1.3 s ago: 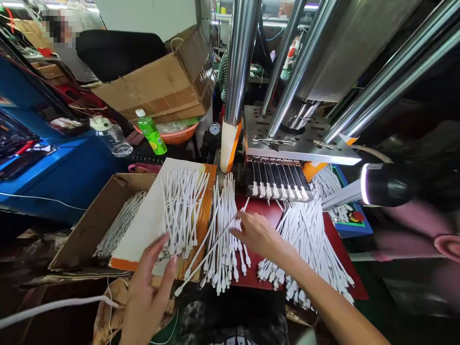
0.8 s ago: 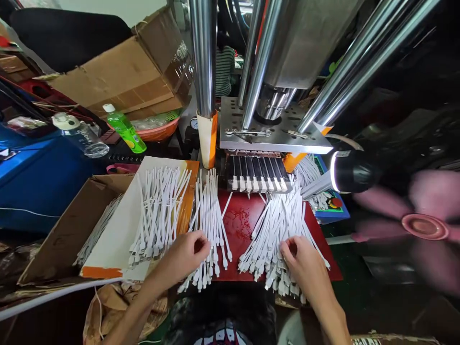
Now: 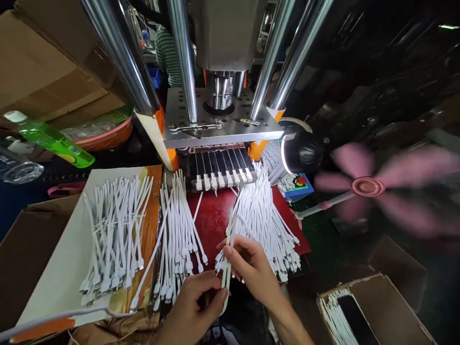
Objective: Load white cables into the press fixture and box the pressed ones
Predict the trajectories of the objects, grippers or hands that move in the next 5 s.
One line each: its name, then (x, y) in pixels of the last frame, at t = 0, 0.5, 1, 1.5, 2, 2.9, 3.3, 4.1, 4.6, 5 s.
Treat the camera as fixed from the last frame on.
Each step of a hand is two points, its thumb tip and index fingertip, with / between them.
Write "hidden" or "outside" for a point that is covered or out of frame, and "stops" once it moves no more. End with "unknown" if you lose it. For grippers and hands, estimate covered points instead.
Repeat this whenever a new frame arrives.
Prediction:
white cable: (224, 273) (214, 262) (212, 263) (201, 251) (200, 167) (196, 159) (199, 174) (198, 166) stops
white cable: (229, 264) (219, 255) (219, 255) (206, 251) (205, 168) (206, 164) (209, 172) (204, 164) stops
white cable: hidden hidden hidden hidden hidden hidden hidden (164, 235) (213, 243) (220, 257)
white cable: hidden hidden hidden hidden hidden hidden hidden (248, 229) (218, 253) (231, 256)
left hand: (226, 285)/(221, 302) (218, 244)/(217, 256) (215, 249)/(208, 258) (203, 223)/(197, 233) unknown
right hand: (222, 254)/(218, 260) (213, 259)/(211, 278) (207, 263)/(205, 267) (200, 270)/(210, 281) (195, 167)/(210, 172) (211, 169)/(204, 163) (207, 148)/(202, 145) (247, 223)/(251, 233) (226, 311)/(232, 319) (220, 239)/(217, 249)

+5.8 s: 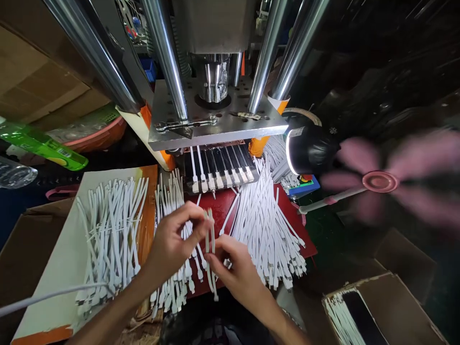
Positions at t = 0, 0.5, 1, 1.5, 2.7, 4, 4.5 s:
white cable: (207, 249) (212, 169) (208, 163) (207, 155) (208, 163) stops
white cable: (213, 249) (216, 168) (217, 162) stops
white cable: hidden hidden hidden hidden (174, 235) (218, 260) (221, 269)
white cable: hidden hidden hidden hidden (258, 228) (229, 260) (228, 277)
left hand: (208, 217)/(204, 225) (198, 156)/(197, 151) (212, 190)/(215, 176) (221, 183)/(218, 165) (182, 228)/(175, 240) (216, 244)/(220, 241) (223, 246)/(228, 257)
right hand: (209, 261)/(211, 272) (205, 159)/(220, 168) (207, 157)/(210, 158) (226, 167)/(215, 161) (259, 222)/(263, 230) (218, 265)/(217, 277) (215, 263)/(216, 274)

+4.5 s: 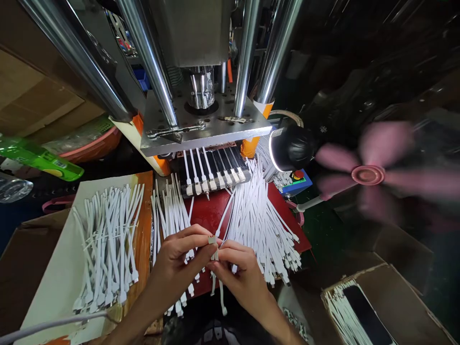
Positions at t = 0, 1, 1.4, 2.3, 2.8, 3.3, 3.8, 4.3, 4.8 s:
white cable: (213, 264) (218, 162) (216, 159) (218, 168) (215, 163) stops
white cable: (219, 270) (221, 162) (223, 161) (224, 165) (222, 161) stops
white cable: hidden hidden hidden hidden (178, 232) (174, 237) (199, 273) (220, 255) (226, 256)
white cable: hidden hidden hidden hidden (227, 213) (220, 271) (203, 273) (224, 257) (230, 256)
left hand: (215, 241)/(219, 252) (218, 184)/(224, 174) (228, 187)/(227, 173) (217, 150)/(219, 156) (181, 229)/(177, 240) (183, 235)/(181, 225) (206, 272)/(208, 280) (223, 293)/(224, 305) (224, 291)/(222, 304)
right hand: (209, 260)/(210, 270) (214, 157)/(220, 162) (226, 157)/(224, 156) (226, 142)/(219, 144) (226, 213)/(224, 221) (224, 259)/(214, 267) outside/(209, 342) (221, 258)/(221, 241) (228, 256)/(227, 264)

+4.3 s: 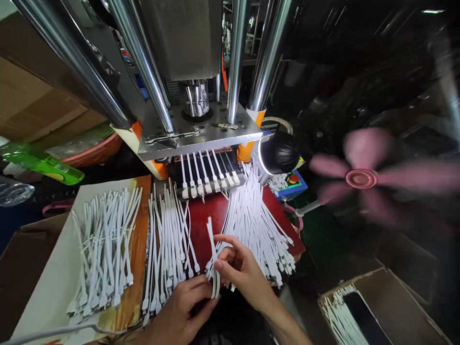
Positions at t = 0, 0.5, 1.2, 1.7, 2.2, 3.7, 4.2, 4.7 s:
white cable: (213, 257) (219, 257) (211, 268) (208, 267) (205, 265) (224, 161) (227, 168) (223, 165)
white cable: (217, 259) (223, 257) (214, 265) (218, 271) (210, 265) hidden hidden (230, 164)
left hand: (216, 295)/(217, 307) (217, 293)/(215, 307) (209, 246)/(219, 242) (209, 246)/(209, 250) (206, 234)/(203, 241) (239, 189)/(235, 172) (226, 160)/(224, 159) (217, 159)/(222, 154)
right hand: (213, 258)/(214, 243) (219, 257)/(219, 266) (213, 266)/(211, 276) (209, 266)/(205, 264) (202, 266)/(204, 276) unknown

